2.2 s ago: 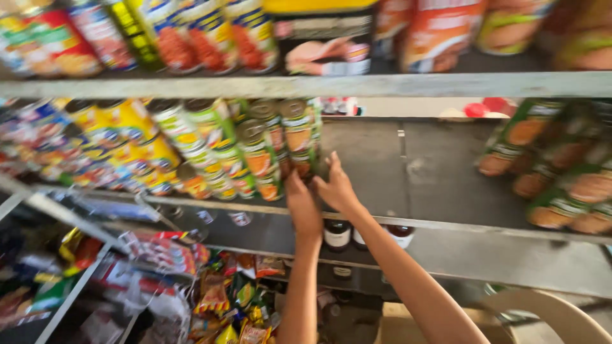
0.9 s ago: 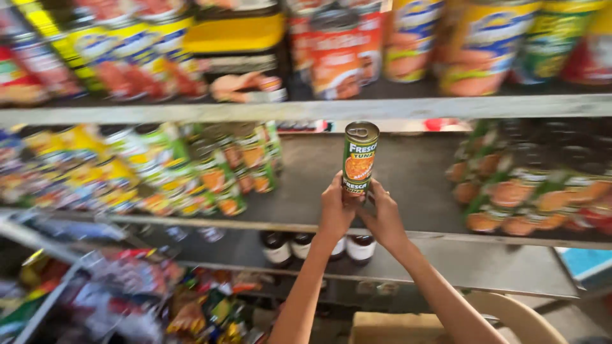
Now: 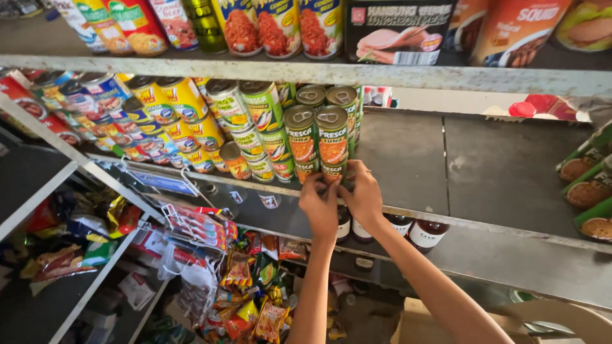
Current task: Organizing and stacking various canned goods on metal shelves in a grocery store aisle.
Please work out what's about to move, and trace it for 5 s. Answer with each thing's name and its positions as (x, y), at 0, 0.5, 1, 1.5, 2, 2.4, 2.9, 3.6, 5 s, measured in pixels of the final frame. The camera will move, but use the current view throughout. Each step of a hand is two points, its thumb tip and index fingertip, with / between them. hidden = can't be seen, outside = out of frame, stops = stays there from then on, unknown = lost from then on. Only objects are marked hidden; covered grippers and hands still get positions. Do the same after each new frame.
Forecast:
stack of two green Fresca tuna cans: hidden hidden outside (563, 167) (395, 128) (381, 108) (379, 104) (400, 83) (400, 83)
stack of two green Fresca tuna cans: hidden hidden outside outside hidden hidden hidden outside (387, 132)
left hand: (337, 181)/(325, 176) (378, 193)/(368, 193) outside (532, 206)/(522, 170) (389, 174)/(372, 154) (392, 168)/(373, 143) (387, 166)/(374, 140) outside (371, 169)/(380, 165)
right hand: (337, 185)/(347, 165) (387, 194)/(391, 182) outside (529, 206)/(553, 176) (388, 157)/(400, 136) (384, 146)/(385, 133) (383, 138)/(383, 124) outside (383, 166)/(394, 145)

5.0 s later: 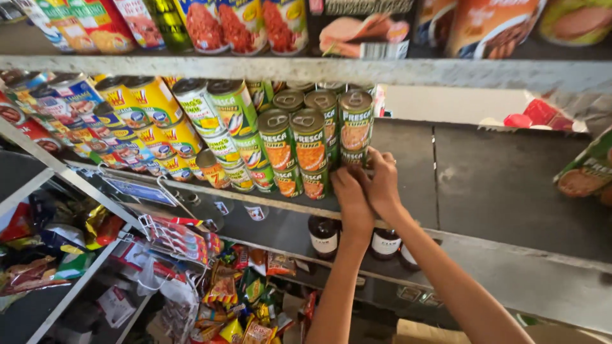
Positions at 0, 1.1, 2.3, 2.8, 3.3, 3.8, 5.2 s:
stack of two green Fresca tuna cans: (355, 131) hidden (367, 105) stops
stack of two green Fresca tuna cans: outside outside (423, 164) (362, 154) (360, 156) (357, 152) (358, 158)
left hand: (342, 169)/(353, 166) (478, 192)/(476, 184) (395, 195)/(385, 174) (369, 199)/(354, 187) (370, 198)/(341, 181) (368, 189)/(344, 186) outside
right hand: (356, 168)/(367, 147) (598, 202)/(603, 190) (395, 190)/(405, 164) (369, 191)/(369, 166) (377, 178)/(381, 160) (369, 172)/(372, 149) outside

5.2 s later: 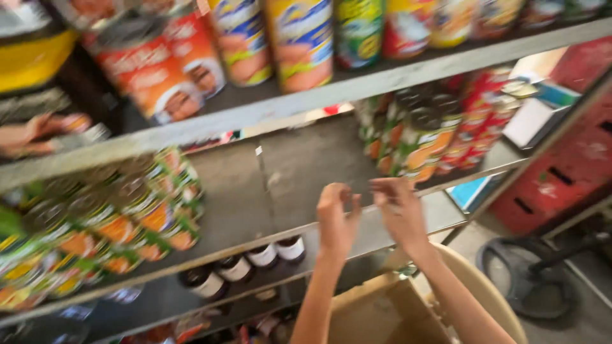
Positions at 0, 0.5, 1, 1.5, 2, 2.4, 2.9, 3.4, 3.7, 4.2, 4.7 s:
stack of two green Fresca tuna cans: (417, 153) (395, 141) (236, 173) (199, 161) (182, 147) (202, 158) stops
stack of two green Fresca tuna cans: hidden hidden hidden hidden hidden hidden (414, 122) (367, 148) (264, 173) (168, 167) (173, 169)
left hand: (355, 196)/(347, 194) (399, 169)/(381, 149) (255, 203)/(239, 183) (213, 209)/(186, 200) (212, 213)/(193, 191) (222, 206)/(210, 197) (412, 149)/(398, 131) (360, 177)/(340, 155) (277, 205)/(252, 186) (203, 212)/(186, 202) (206, 213)/(200, 207)
right hand: (378, 194)/(376, 182) (407, 179)/(407, 156) (256, 219)/(248, 183) (214, 195)/(215, 178) (193, 179)/(203, 163) (249, 196)/(250, 190) (423, 172)/(426, 162) (365, 192)/(374, 159) (279, 214)/(276, 178) (198, 201)/(194, 175) (197, 204)/(198, 185)

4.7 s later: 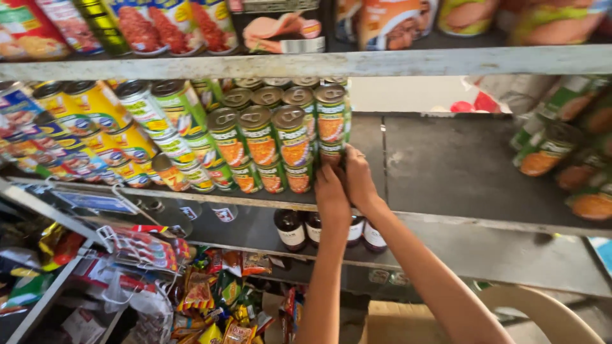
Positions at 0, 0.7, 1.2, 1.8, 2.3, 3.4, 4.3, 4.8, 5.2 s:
stack of two green Fresca tuna cans: (331, 125) (347, 115) stops
stack of two green Fresca tuna cans: hidden outside outside (366, 156) (338, 149) (329, 156) stops
left hand: (336, 174)/(332, 166) outside outside/(602, 172) (369, 195)/(355, 168) (345, 188)/(334, 199) (368, 191)/(353, 203) outside outside outside
right hand: (335, 163)/(342, 146) outside outside (360, 185)/(373, 161) (351, 179)/(356, 155) (408, 171)/(411, 152) outside outside outside

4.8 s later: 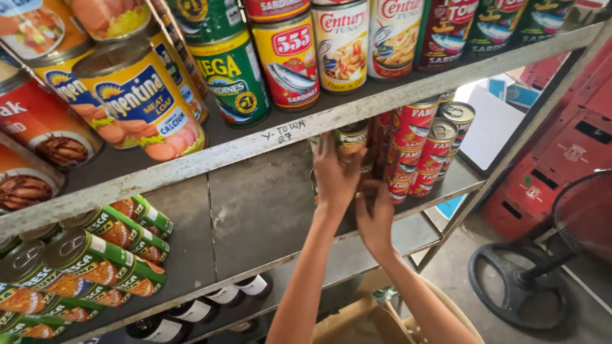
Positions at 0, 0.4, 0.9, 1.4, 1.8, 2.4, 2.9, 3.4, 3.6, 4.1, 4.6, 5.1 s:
stack of two green Fresca tuna cans: (93, 264) (93, 264) (93, 264) (93, 264) (93, 264) (93, 264) (80, 266) (85, 273) stops
stack of two green Fresca tuna cans: (350, 145) (328, 173) (306, 172) (161, 221) (138, 205) (129, 204) (140, 206) (150, 211) stops
stack of two green Fresca tuna cans: hidden hidden hidden hidden hidden hidden hidden (339, 143) (339, 143) (322, 155) (302, 168) (264, 215)
left hand: (364, 150)/(338, 127) (336, 173)/(319, 151) (310, 195)/(290, 174) (173, 243)/(149, 230) (147, 251)/(139, 244) (115, 302)/(89, 298) (103, 302)/(68, 309) (261, 235)/(252, 240) (337, 180)/(318, 163) (368, 136)/(348, 111) (316, 163)/(275, 159) (263, 213)/(225, 181)
right hand: (359, 198)/(363, 186) (347, 198)/(347, 174) (313, 206)/(313, 188) (187, 251)/(184, 235) (171, 226)/(169, 211) (146, 243)/(149, 219) (161, 234)/(160, 217) (315, 216)/(322, 193) (347, 214)/(361, 181) (342, 214)/(369, 177) (328, 187)/(358, 167) (270, 248)/(285, 220)

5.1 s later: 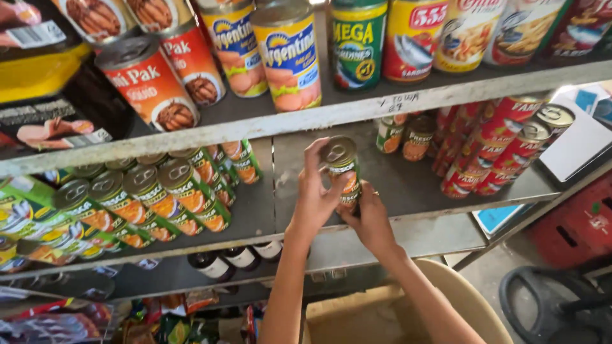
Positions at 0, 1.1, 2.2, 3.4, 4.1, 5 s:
stack of two green Fresca tuna cans: (343, 176) (223, 176) (226, 174) (226, 174) (226, 174) hidden
stack of two green Fresca tuna cans: (391, 133) (391, 133) (394, 123) (333, 182) (265, 188) (223, 191)
left hand: (350, 171)/(323, 138) (227, 212)/(212, 199) (414, 131)/(390, 114) (345, 214)/(330, 197) (222, 236)/(215, 227) (230, 234)/(211, 229)
right hand: (340, 207)/(357, 185) (240, 205)/(241, 180) (422, 155)/(440, 130) (337, 197)/(342, 167) (246, 225)/(260, 195) (254, 226)/(262, 208)

